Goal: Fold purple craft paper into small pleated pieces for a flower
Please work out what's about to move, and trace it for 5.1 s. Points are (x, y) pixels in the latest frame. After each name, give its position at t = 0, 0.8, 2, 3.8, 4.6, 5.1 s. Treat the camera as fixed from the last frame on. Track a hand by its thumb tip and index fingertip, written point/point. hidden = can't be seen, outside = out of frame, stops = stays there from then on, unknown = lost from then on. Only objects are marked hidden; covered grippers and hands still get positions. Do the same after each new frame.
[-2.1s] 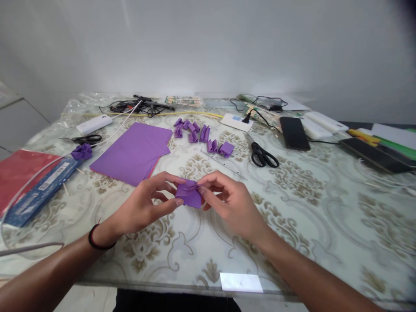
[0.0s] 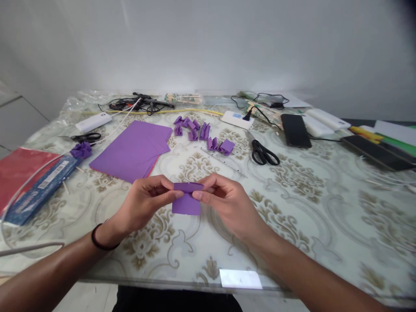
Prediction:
left hand: (184, 194)/(174, 199) (184, 191)/(167, 194) (182, 190)/(169, 191) unknown
right hand: (189, 193)/(200, 195) (188, 193)/(201, 200) (193, 189)/(201, 179) (184, 197)/(194, 207) (188, 193)/(201, 206) (182, 203)/(181, 207)

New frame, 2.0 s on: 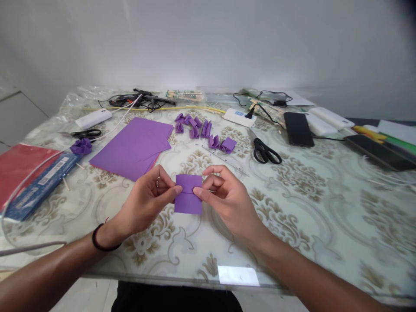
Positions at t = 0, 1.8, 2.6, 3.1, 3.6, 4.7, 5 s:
small folded purple paper: (188, 194) (184, 200) (186, 195) (183, 196) (184, 208) (187, 211) (185, 198)
right hand: (194, 187)/(203, 176) (185, 194)/(195, 205) (189, 190)/(202, 204) (183, 200)/(182, 204) (187, 199)/(189, 204) (193, 200)/(195, 212) (190, 198)/(190, 202)

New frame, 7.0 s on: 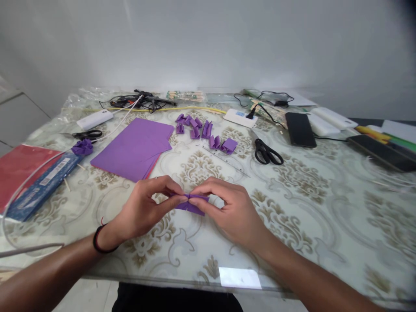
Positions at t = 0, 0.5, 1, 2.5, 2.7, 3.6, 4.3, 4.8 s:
small folded purple paper: (188, 204) (188, 200) stops
left hand: (185, 198)/(184, 198) (182, 194)/(184, 195) (181, 192)/(185, 192) (184, 195)/(173, 205) (184, 195)/(172, 203) (180, 196)/(190, 200) (185, 195)/(187, 196) (186, 200)/(187, 194)
right hand: (190, 196)/(190, 199) (189, 199)/(190, 197) (200, 194)/(198, 198) (191, 194)/(205, 206) (192, 196)/(209, 206) (195, 191)/(195, 177) (194, 193)/(193, 187) (193, 201)/(193, 196)

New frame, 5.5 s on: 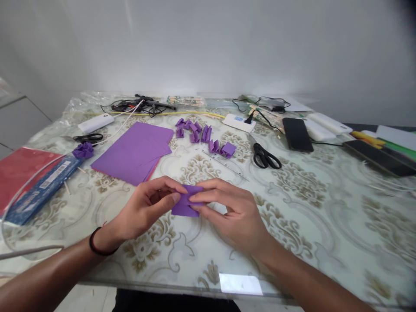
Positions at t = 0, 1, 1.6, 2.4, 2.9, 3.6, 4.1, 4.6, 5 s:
small folded purple paper: (187, 200) (187, 208) (188, 216) (192, 205) (187, 202) (188, 196) stops
left hand: (185, 198)/(187, 196) (186, 197)/(188, 200) (188, 204)/(187, 218) (191, 209)/(193, 216) unknown
right hand: (196, 202)/(189, 203) (192, 195)/(192, 203) (190, 201)/(191, 211) (192, 203)/(191, 190) (195, 199)/(197, 202) (199, 197)/(191, 199) (194, 198)/(194, 203) (193, 199)/(203, 208) (189, 202)/(204, 208)

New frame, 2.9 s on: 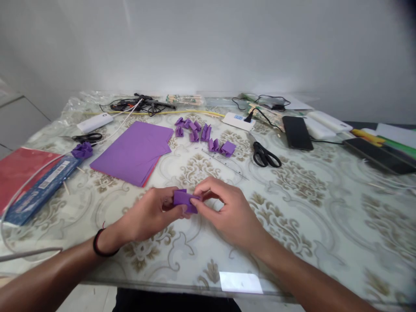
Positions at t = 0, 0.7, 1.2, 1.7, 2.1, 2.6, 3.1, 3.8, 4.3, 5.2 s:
small folded purple paper: (187, 201) (188, 195) (187, 192) (186, 192) (186, 193) (185, 192) (190, 197) (186, 196) (185, 191) (184, 193)
right hand: (194, 198)/(196, 201) (199, 196)/(190, 198) (194, 197)/(193, 203) (192, 198)/(202, 207) (188, 201)/(203, 207) (189, 196)/(193, 197) (187, 200)/(193, 218) (185, 203)/(198, 215) (189, 198)/(191, 199) (190, 199)/(191, 198)

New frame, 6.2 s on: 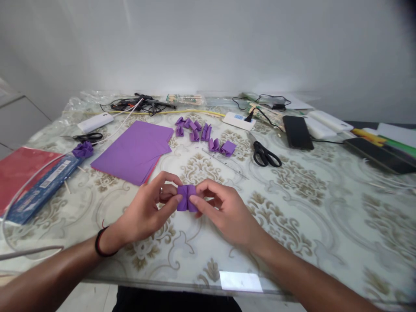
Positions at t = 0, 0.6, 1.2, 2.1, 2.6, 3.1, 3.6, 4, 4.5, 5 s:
small folded purple paper: (187, 198) (188, 195) (187, 193) (186, 189) (187, 192) (188, 196) (187, 196) (188, 195) (189, 188) (187, 191)
left hand: (181, 196)/(182, 188) (183, 195)/(180, 200) (172, 191)/(169, 188) (175, 184)/(174, 188) (182, 189)/(179, 192) (184, 196)/(183, 187) (182, 192)/(179, 188) (184, 193)/(175, 191) (185, 196)/(178, 187) (186, 192)/(184, 183)
right hand: (189, 197)/(195, 202) (191, 196)/(197, 203) (197, 197)/(208, 206) (194, 193)/(203, 203) (191, 193)/(199, 206) (193, 189)/(194, 199) (187, 197)/(194, 195) (186, 197)/(198, 206) (187, 196)/(193, 203) (189, 193)/(201, 210)

